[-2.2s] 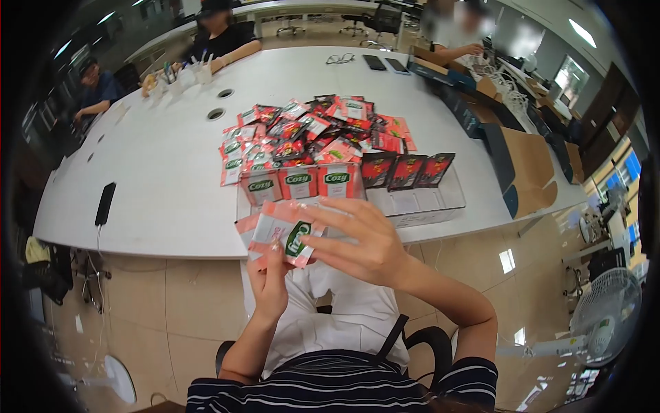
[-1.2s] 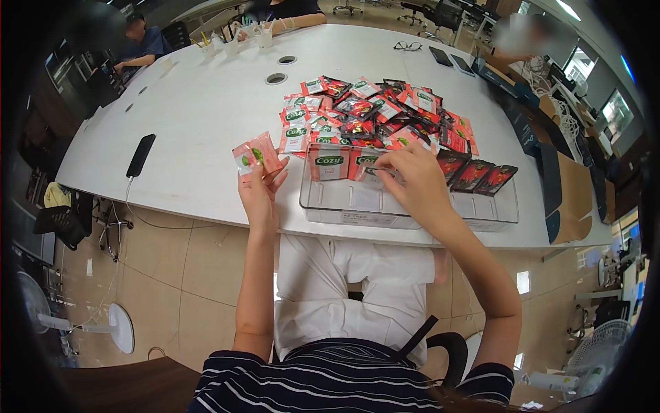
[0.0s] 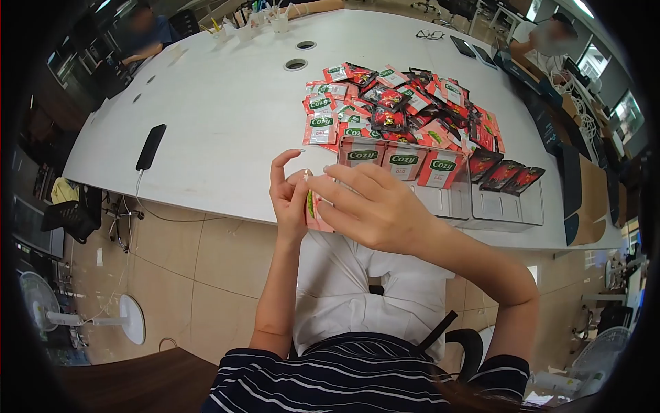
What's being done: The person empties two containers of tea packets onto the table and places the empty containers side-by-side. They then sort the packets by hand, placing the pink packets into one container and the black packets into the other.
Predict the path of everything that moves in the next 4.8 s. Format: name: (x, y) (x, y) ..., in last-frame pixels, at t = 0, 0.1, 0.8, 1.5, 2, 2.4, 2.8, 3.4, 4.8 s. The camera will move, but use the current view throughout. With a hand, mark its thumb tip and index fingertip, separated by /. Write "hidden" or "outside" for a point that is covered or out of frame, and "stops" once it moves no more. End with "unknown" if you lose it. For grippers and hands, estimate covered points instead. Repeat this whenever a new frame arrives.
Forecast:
pink Cozy tea packet: (318, 212) (316, 213) (436, 170) (441, 169) stops
left hand: (307, 176)/(298, 153) (307, 175)/(302, 156) (307, 167)/(313, 159) (290, 167)/(296, 157) unknown
right hand: (340, 215)/(325, 203) (346, 215)/(332, 202) (445, 176)/(448, 158) (594, 245)/(627, 230) unknown

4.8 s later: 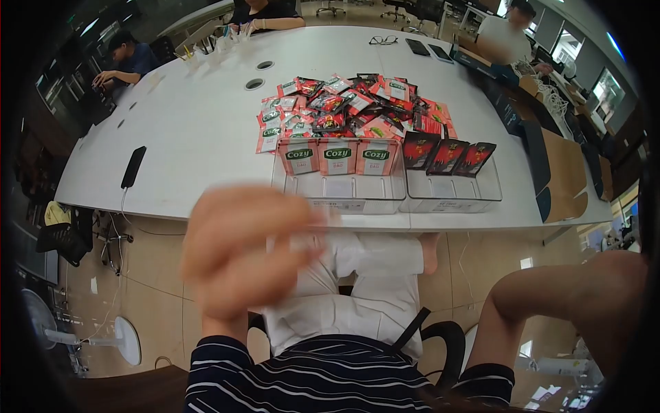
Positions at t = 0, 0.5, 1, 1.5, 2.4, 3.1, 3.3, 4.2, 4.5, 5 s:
black and red packet: hidden hidden hidden hidden (260, 62) (393, 255) (401, 256) (376, 250) (434, 234) (436, 159)
black and red packet: hidden hidden hidden hidden (283, 77) hidden hidden (359, 259) (370, 262) (353, 268)
black and red packet: hidden hidden hidden hidden (269, 86) hidden hidden (332, 270) (326, 266) (311, 264)
left hand: (303, 233)/(318, 249) (324, 134)/(327, 100) (330, 121)/(337, 100) (334, 126)/(341, 98) (258, 75)/(271, 83) (371, 262)/(371, 263) (380, 260)/(384, 247) (367, 276)/(357, 232) (367, 271)/(373, 239) (346, 275)/(360, 262)

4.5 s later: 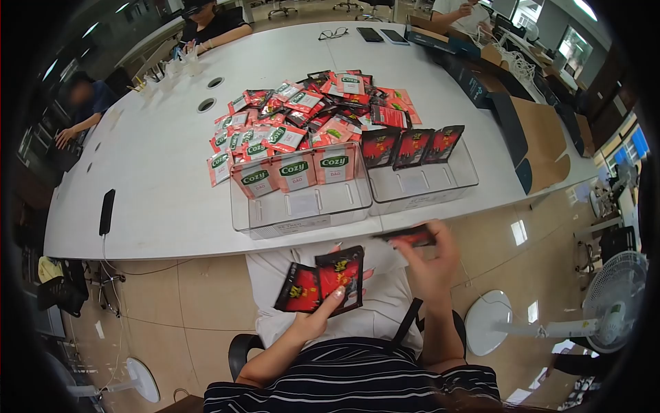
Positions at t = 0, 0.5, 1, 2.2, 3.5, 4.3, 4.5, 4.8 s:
black and red packet: (407, 236) (398, 154) (381, 154) stops
black and red packet: (341, 279) (328, 285) (332, 280) (365, 265) (416, 149) stops
black and red packet: (299, 289) (286, 288) (291, 284) (316, 283) (348, 282) (365, 274) (369, 269) (463, 165)
left hand: (341, 288)/(343, 252) (323, 294)/(335, 277) (328, 287)/(339, 271) (334, 283)/(348, 268) (367, 296)/(366, 283) (374, 290)/(372, 282) (365, 286)/(363, 272) (343, 277)/(334, 246)
right hand: (398, 241)/(413, 228) (399, 155)/(403, 145) (393, 159)/(384, 121) (374, 261)/(376, 239) (420, 158)/(421, 127) (367, 273)/(369, 252) (385, 265)/(386, 249) (475, 168)/(479, 159)

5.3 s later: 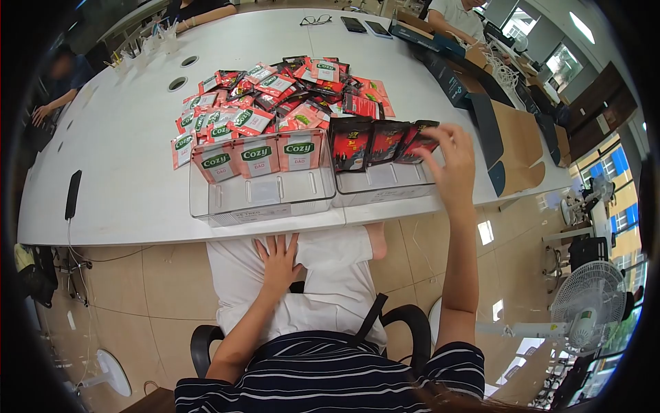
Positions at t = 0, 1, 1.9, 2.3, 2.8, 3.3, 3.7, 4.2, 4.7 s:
black and red packet: (419, 144) (417, 137) (405, 140) stops
pink Cozy tea packet: (251, 121) (251, 121) (251, 121) (251, 121) (250, 120) (212, 93) (207, 93) (186, 102) (188, 101)
pink Cozy tea packet: (275, 85) (275, 85) (275, 85) (275, 85) (275, 85) (275, 85) (272, 84) (211, 95) (211, 97)
pink Cozy tea packet: (260, 74) (260, 74) (260, 74) (260, 74) (260, 74) (260, 74) (260, 74) (260, 74) (282, 90)
left hand: (300, 267)/(295, 233) (299, 265)/(295, 234) (225, 250)/(225, 215) (227, 140)/(234, 113) (230, 139)/(238, 118) (193, 105)/(200, 93) (194, 102)/(195, 93) (200, 101)/(180, 82) (201, 103)/(184, 84)
right hand: (416, 151)/(424, 138) (397, 165)/(392, 155) (471, 155)/(450, 145) (466, 152)/(446, 148) (476, 153)/(458, 148) (332, 75)/(338, 75) (268, 94)/(281, 79) (268, 93)/(290, 87) (283, 99)/(284, 82)

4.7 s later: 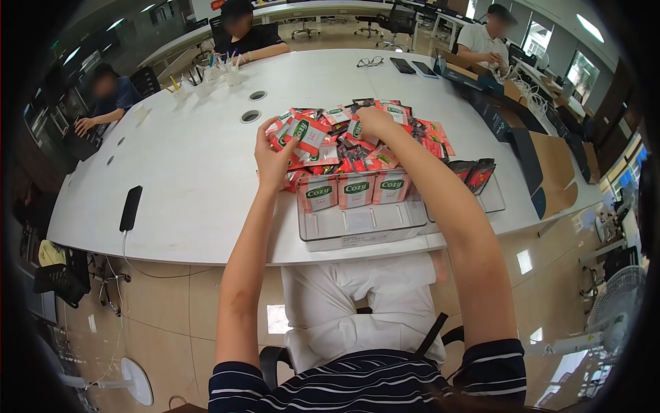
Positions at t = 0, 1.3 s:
pink Cozy tea packet: (360, 131) (313, 202)
right hand: (362, 139)/(361, 123) (319, 200)/(317, 182)

